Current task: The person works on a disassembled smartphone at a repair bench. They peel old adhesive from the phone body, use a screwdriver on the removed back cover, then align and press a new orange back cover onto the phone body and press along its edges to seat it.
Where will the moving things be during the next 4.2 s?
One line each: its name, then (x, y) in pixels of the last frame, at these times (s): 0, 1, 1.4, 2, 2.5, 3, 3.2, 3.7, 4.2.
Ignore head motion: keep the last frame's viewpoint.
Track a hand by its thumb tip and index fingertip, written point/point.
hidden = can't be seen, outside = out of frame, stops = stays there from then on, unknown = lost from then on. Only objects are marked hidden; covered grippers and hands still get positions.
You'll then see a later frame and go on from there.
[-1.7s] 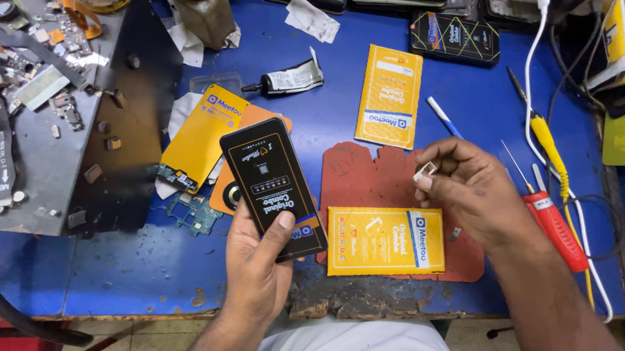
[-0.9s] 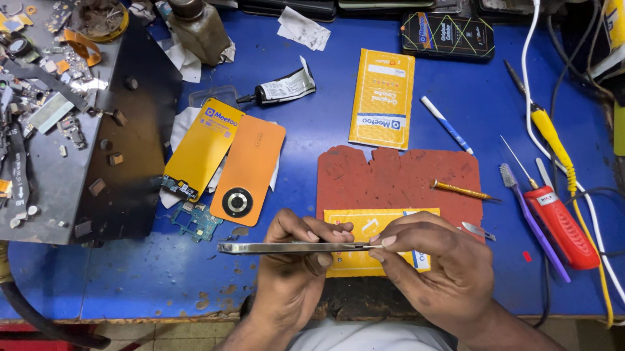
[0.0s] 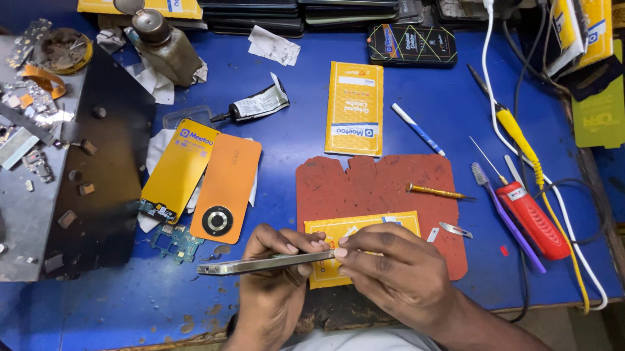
smartphone body with open back: (269, 262) (362, 240) (350, 254) (353, 240) (356, 237) (356, 238) (360, 238) (360, 241) (362, 247)
left hand: (309, 264)/(289, 251) (341, 251)/(320, 203) (338, 254)/(326, 212) (340, 233)/(329, 199) (347, 233)/(336, 197) (346, 234)/(334, 190) (341, 230)/(341, 196) (343, 235)/(343, 200) (342, 240)/(345, 211)
right hand: (345, 272)/(343, 255) (390, 256)/(390, 232) (389, 274)/(375, 232) (385, 264)/(383, 215) (386, 263)/(388, 212) (386, 262)/(385, 214) (388, 261)/(383, 219) (388, 263)/(382, 226) (393, 259)/(385, 225)

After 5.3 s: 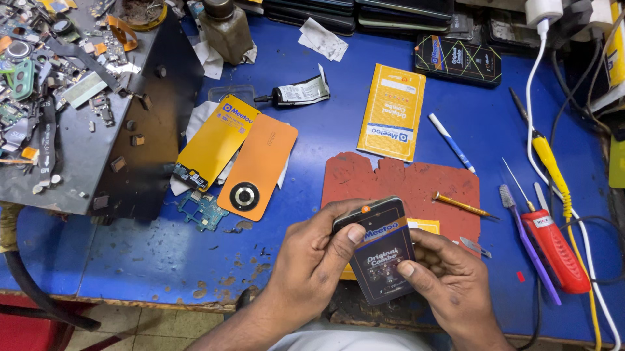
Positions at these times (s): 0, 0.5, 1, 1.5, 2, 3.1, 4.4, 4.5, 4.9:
smartphone body with open back: (376, 251) (377, 252) (394, 241) (386, 252) (383, 253) stops
black glue tube with white label: (301, 93) (301, 93) (301, 93) (301, 93) (301, 93) (306, 90) (414, 327) (417, 321) (402, 280)
small black glue cap: (263, 98) (263, 98) (263, 98) (263, 98) (263, 98) hidden hidden hidden (359, 284)
left hand: (357, 229)/(368, 209) (359, 218)/(365, 197) (370, 236)/(371, 197) (274, 241)/(280, 212) (357, 283)/(357, 221) (297, 105)/(302, 72) outside/(403, 322) (383, 345)/(395, 309) (363, 296)/(352, 280)
right hand: (405, 266)/(404, 233) (402, 262)/(397, 229) (431, 258)/(437, 228) (407, 282)/(394, 262) (390, 288)/(385, 255) (416, 271)/(423, 265) (412, 336)/(401, 296) (419, 321)/(409, 298) (405, 287)/(404, 261)

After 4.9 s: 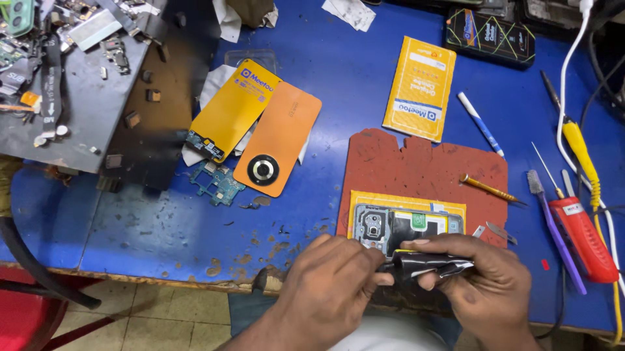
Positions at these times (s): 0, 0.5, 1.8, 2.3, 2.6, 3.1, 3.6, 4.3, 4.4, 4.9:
black glue tube with white label: (430, 264) (418, 218) (393, 213) (415, 215) (427, 215) (447, 219) (469, 223) (490, 231) (491, 235) (493, 261)
left hand: (385, 280)/(375, 263) (399, 294)/(401, 279) (395, 285)/(393, 273) (392, 285)/(389, 274) (391, 285)/(388, 274) (388, 282)/(383, 275) (386, 281)/(378, 274) (384, 285)/(374, 270) (382, 286)/(373, 269) (386, 280)/(376, 263)
right hand: (424, 273)/(426, 246) (428, 221)/(418, 201) (425, 221)/(399, 196) (446, 219)/(421, 198) (454, 219)/(431, 198) (474, 224)/(454, 201) (500, 230)/(478, 208) (521, 240)/(499, 217) (522, 246)/(500, 220) (524, 276)/(502, 243)

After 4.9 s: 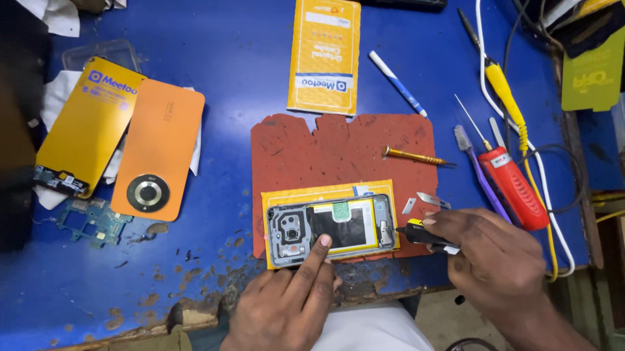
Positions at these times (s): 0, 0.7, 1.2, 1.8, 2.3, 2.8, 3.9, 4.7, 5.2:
black glue tube with white label: (431, 237) (422, 256) (399, 258) (364, 259) (342, 261) (321, 261) (323, 206) (372, 207) (364, 212)
small black glue cap: hidden hidden hidden (284, 301) hidden hidden hidden (267, 222) (302, 225)
left hand: (331, 276)/(318, 260) (333, 278)/(321, 266) (333, 283)/(319, 274) (276, 297)/(266, 289) (288, 300)/(275, 289) (293, 301)/(277, 295) (295, 300)/(284, 284) (266, 227)/(266, 210) (308, 224)/(309, 212)
right hand: (465, 242)/(438, 215) (454, 263)/(427, 236) (433, 264)/(404, 238) (394, 257)/(363, 239) (372, 254)/(338, 239) (342, 256)/(315, 242) (357, 206)/(321, 186) (373, 219)/(360, 188) (369, 216)/(351, 192)

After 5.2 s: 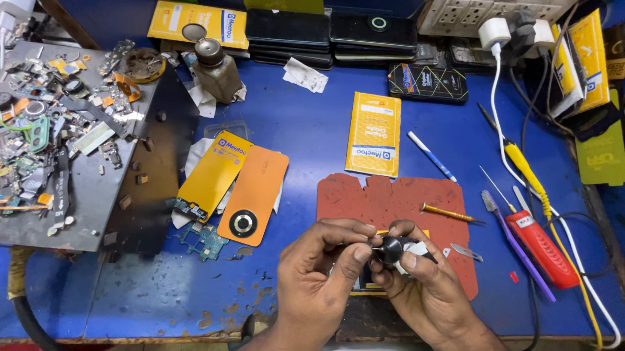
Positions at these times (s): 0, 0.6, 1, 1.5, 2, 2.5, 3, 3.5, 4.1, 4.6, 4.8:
black glue tube with white label: (403, 252) (405, 253) (428, 259) (444, 172) (441, 177) stops
small black glue cap: (359, 248) (355, 248) (375, 261) (412, 163) (412, 156) stops
orange phone back cover: (253, 195) (253, 195) (253, 195) (263, 188) (311, 219) (366, 233) (364, 242) (361, 264) (360, 248) (363, 250) (386, 259)
left hand: (362, 249)/(363, 240) (363, 248)/(363, 239) (384, 270)/(371, 250) (273, 233)/(231, 199) (282, 261)/(275, 216) (329, 246)/(322, 199) (308, 227)/(320, 202) (315, 226)/(325, 216) (327, 296)/(319, 200) (336, 296)/(327, 207) (345, 298)/(332, 217)
right hand: (408, 254)/(393, 234) (408, 254)/(396, 238) (417, 265)/(418, 241) (435, 174)/(443, 157) (411, 233)/(430, 176) (395, 246)/(385, 223) (391, 258)/(378, 240) (382, 270)/(363, 243) (374, 269)/(361, 249) (363, 291)/(352, 252) (409, 303)/(390, 261)

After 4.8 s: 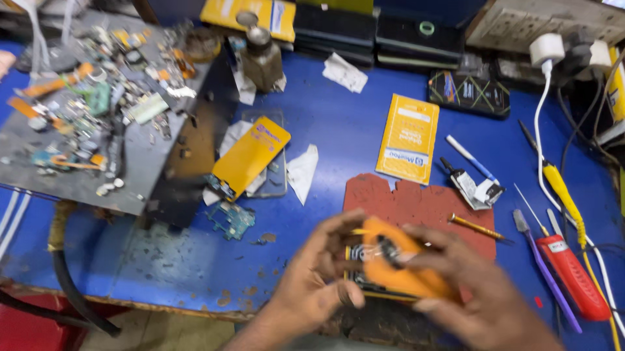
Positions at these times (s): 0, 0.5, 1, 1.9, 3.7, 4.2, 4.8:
orange phone back cover: (408, 263) (454, 256) (515, 234) (485, 201) (469, 162) stops
white tissue piece: (302, 172) (302, 172) (302, 172) (311, 183) hidden (381, 268) (375, 269)
left hand: (365, 295)/(358, 214) (296, 267)/(296, 272) (288, 274)/(299, 267) (302, 174)/(300, 170) outside (362, 303)/(356, 229) (358, 299)/(351, 228)
right hand: (423, 312)/(409, 267) (475, 297)/(461, 246) (558, 264)/(514, 209) (498, 236)/(498, 197) outside (398, 288)/(389, 270) (388, 293)/(375, 268)

